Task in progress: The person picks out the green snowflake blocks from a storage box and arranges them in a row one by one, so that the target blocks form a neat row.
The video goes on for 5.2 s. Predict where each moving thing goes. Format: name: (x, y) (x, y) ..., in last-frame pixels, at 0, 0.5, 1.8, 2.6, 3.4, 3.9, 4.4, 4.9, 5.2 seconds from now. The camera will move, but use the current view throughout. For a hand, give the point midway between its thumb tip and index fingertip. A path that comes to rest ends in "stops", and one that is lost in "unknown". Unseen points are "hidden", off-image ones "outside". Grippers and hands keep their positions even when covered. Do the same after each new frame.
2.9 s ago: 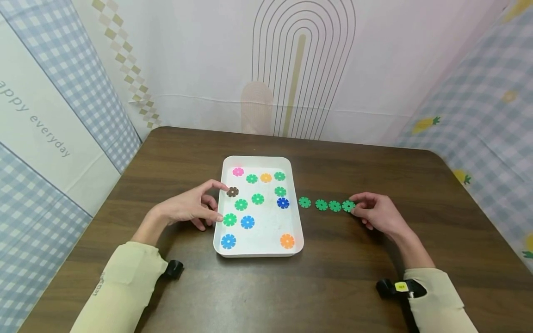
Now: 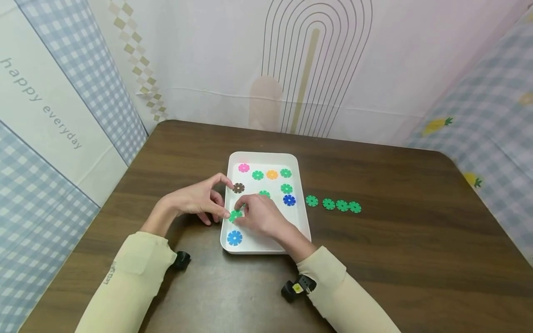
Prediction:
green snowflake block: (236, 216) (233, 218) (236, 215) (250, 210) (316, 189) (362, 187) (377, 194) (372, 204) (371, 208)
right hand: (237, 215) (233, 219) (236, 215) (253, 207) (320, 186) (364, 186) (380, 192) (377, 201) (375, 204)

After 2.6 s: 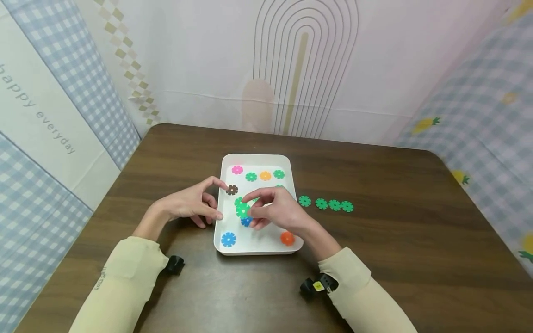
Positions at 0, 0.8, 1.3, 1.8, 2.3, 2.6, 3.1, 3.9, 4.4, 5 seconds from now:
green snowflake block: (243, 211) (308, 189) (353, 186) (368, 193) (364, 203) (363, 206) (361, 207) stops
right hand: (246, 208) (312, 186) (355, 185) (370, 191) (368, 199) (367, 203) (366, 204) (366, 204) (359, 185) (290, 175)

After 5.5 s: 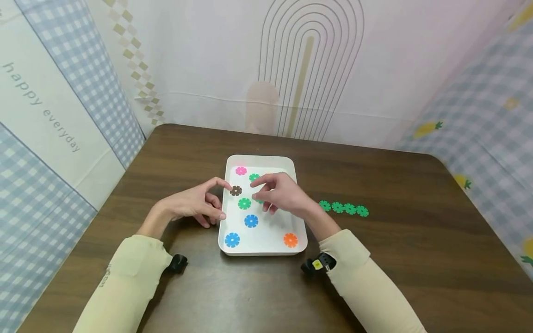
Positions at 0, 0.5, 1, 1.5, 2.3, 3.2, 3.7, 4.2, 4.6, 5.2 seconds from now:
green snowflake block: (245, 203) (245, 203) (243, 203) (242, 203) (239, 204) (242, 196) (260, 193) (275, 194) (283, 193) (307, 195)
right hand: (254, 193) (246, 198) (245, 202) (244, 204) (240, 204) (244, 196) (262, 192) (276, 193) (286, 193) (310, 195)

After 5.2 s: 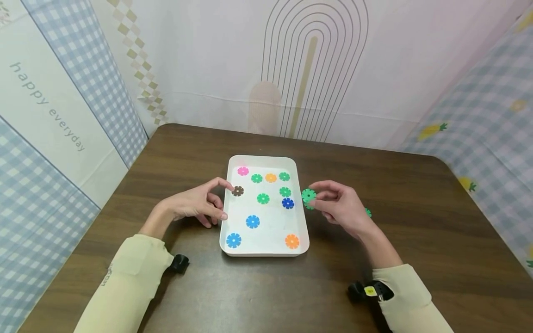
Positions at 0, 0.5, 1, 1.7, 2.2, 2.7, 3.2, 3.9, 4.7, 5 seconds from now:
green snowflake block: (309, 196) (336, 197) (363, 198) (376, 204) (380, 208) (379, 210) stops
right hand: (311, 196) (338, 197) (365, 198) (378, 203) (381, 207) (381, 208) (381, 210) (382, 212) (320, 185) (285, 186)

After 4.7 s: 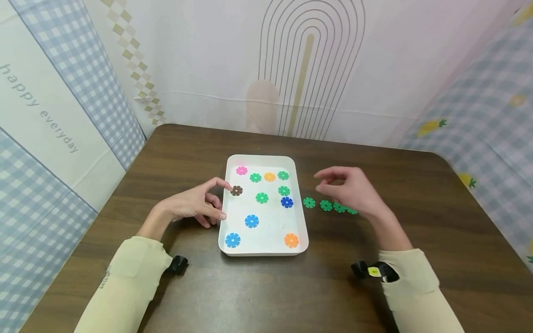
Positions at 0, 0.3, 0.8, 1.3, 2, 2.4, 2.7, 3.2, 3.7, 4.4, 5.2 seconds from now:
green snowflake block: (261, 198) (261, 198) (261, 198) (261, 197) (261, 197) (257, 197) (256, 198) (258, 193) (278, 188) (322, 195) (367, 195)
right hand: (318, 184) (284, 185) (266, 192) (263, 196) (262, 197) (259, 198) (257, 198) (258, 193) (278, 188) (323, 195) (369, 195)

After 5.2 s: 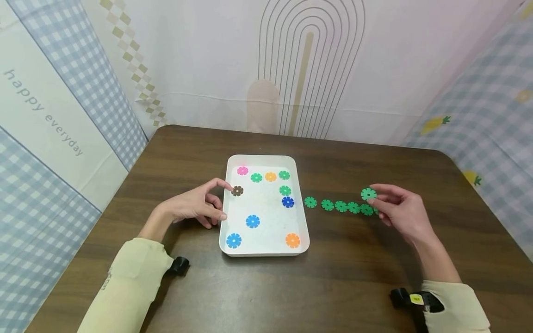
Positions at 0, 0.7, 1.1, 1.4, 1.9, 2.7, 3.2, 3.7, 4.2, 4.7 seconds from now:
green snowflake block: (368, 194) (395, 200) (397, 208) (396, 212) stops
right hand: (370, 194) (396, 200) (399, 206) (399, 210) (399, 210) (401, 210) (384, 189) (324, 181) (296, 185) (288, 187)

